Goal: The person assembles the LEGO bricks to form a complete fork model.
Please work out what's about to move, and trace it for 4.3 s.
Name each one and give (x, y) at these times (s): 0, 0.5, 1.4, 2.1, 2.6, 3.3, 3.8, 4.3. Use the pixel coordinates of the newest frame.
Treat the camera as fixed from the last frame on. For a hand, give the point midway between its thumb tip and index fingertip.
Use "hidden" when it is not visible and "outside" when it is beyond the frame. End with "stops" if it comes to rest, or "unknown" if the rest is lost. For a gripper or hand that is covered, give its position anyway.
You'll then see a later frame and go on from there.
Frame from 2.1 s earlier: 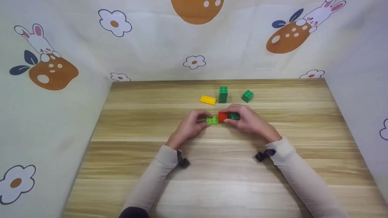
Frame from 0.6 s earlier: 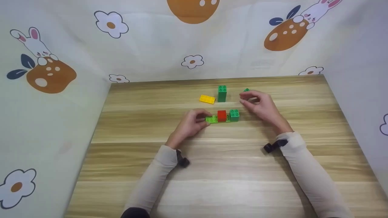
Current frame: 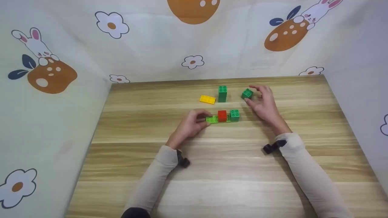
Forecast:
green square brick: (247, 94) (246, 95) (246, 97) (244, 98) (240, 99) (234, 101) (230, 103) (229, 103)
right hand: (245, 95) (245, 96) (244, 98) (242, 99) (238, 100) (232, 102) (228, 103) (226, 104)

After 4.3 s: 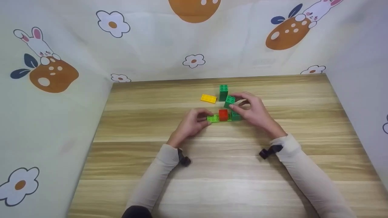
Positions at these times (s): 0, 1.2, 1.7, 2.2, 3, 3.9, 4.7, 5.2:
green square brick: (230, 102) (217, 109) (213, 113) (213, 115) stops
right hand: (227, 103) (214, 111) (211, 114) (210, 117) stops

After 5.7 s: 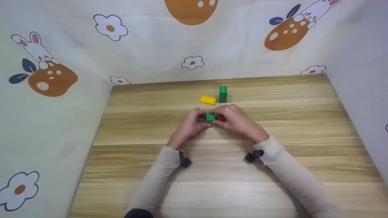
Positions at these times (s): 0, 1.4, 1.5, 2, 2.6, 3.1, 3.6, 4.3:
long lime green plate: hidden (223, 122) (223, 122) (223, 122) (223, 122) (223, 122) (228, 117) (228, 115)
red square brick: (221, 117) (221, 117) (221, 117) (221, 117) (221, 117) (221, 117) (229, 111) (228, 109)
green square brick: (210, 117) (210, 117) (210, 117) (210, 117) (210, 117) (210, 117) (216, 112) (216, 109)
green square brick: hidden (236, 116) (236, 116) (235, 115) (236, 115) (235, 115) (242, 111) (242, 109)
flat yellow plate: (208, 100) (208, 100) (208, 100) (208, 100) (209, 102) (208, 108) (210, 113) (222, 119)
left hand: (210, 122) (203, 119) (201, 116) (202, 103) (203, 105) (202, 111) (205, 116) (212, 115)
right hand: (209, 119) (230, 121) (230, 121) (229, 121) (230, 121) (230, 121) (236, 118) (236, 116)

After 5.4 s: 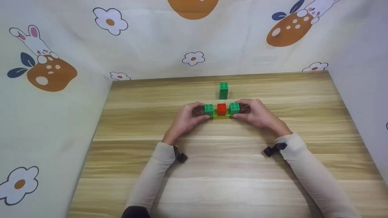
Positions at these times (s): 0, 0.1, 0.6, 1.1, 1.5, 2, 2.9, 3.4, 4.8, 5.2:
long lime green plate: (222, 115) (222, 115) (222, 115) (222, 115) (222, 115) (222, 116) (222, 114) (223, 112) (233, 101) (235, 99)
red square brick: (222, 109) (222, 109) (222, 109) (222, 109) (222, 109) (222, 110) (222, 108) (223, 105) (233, 94) (235, 92)
green square brick: (209, 110) (209, 110) (209, 110) (209, 110) (209, 110) (209, 110) (209, 108) (209, 106) (219, 95) (221, 92)
green square brick: (235, 108) (235, 109) (234, 109) (235, 108) (234, 108) (235, 108) (235, 108) (235, 104) (247, 94) (249, 92)
flat yellow plate: (221, 117) (221, 117) (221, 117) (221, 117) (221, 117) (222, 118) (222, 117) (223, 115) (232, 104) (234, 102)
tall green brick: (224, 91) (224, 91) (224, 91) (224, 91) (224, 91) (224, 91) (224, 91) (224, 91) (224, 90) (220, 101)
left hand: (206, 115) (206, 115) (206, 115) (206, 115) (206, 115) (207, 115) (207, 113) (207, 111) (215, 93) (214, 96)
right hand: (231, 115) (231, 115) (231, 115) (230, 114) (230, 115) (230, 116) (231, 115) (233, 110) (244, 100) (245, 97)

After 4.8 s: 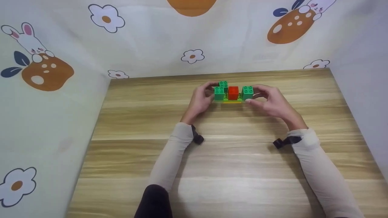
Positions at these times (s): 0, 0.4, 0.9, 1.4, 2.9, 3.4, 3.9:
long lime green plate: (233, 99) (235, 97) (230, 99) (228, 101) (227, 104) stops
red square brick: (233, 93) (235, 91) (230, 92) (228, 93) (227, 98) stops
green square brick: (219, 93) (220, 91) (215, 92) (213, 94) (213, 98) stops
tall green brick: (224, 88) (220, 99) (221, 106) (225, 110) stops
left hand: (214, 92) (213, 95) (214, 106) (218, 107) (208, 104) stops
right hand: (244, 98) (246, 96) (241, 97) (239, 98) (238, 104) stops

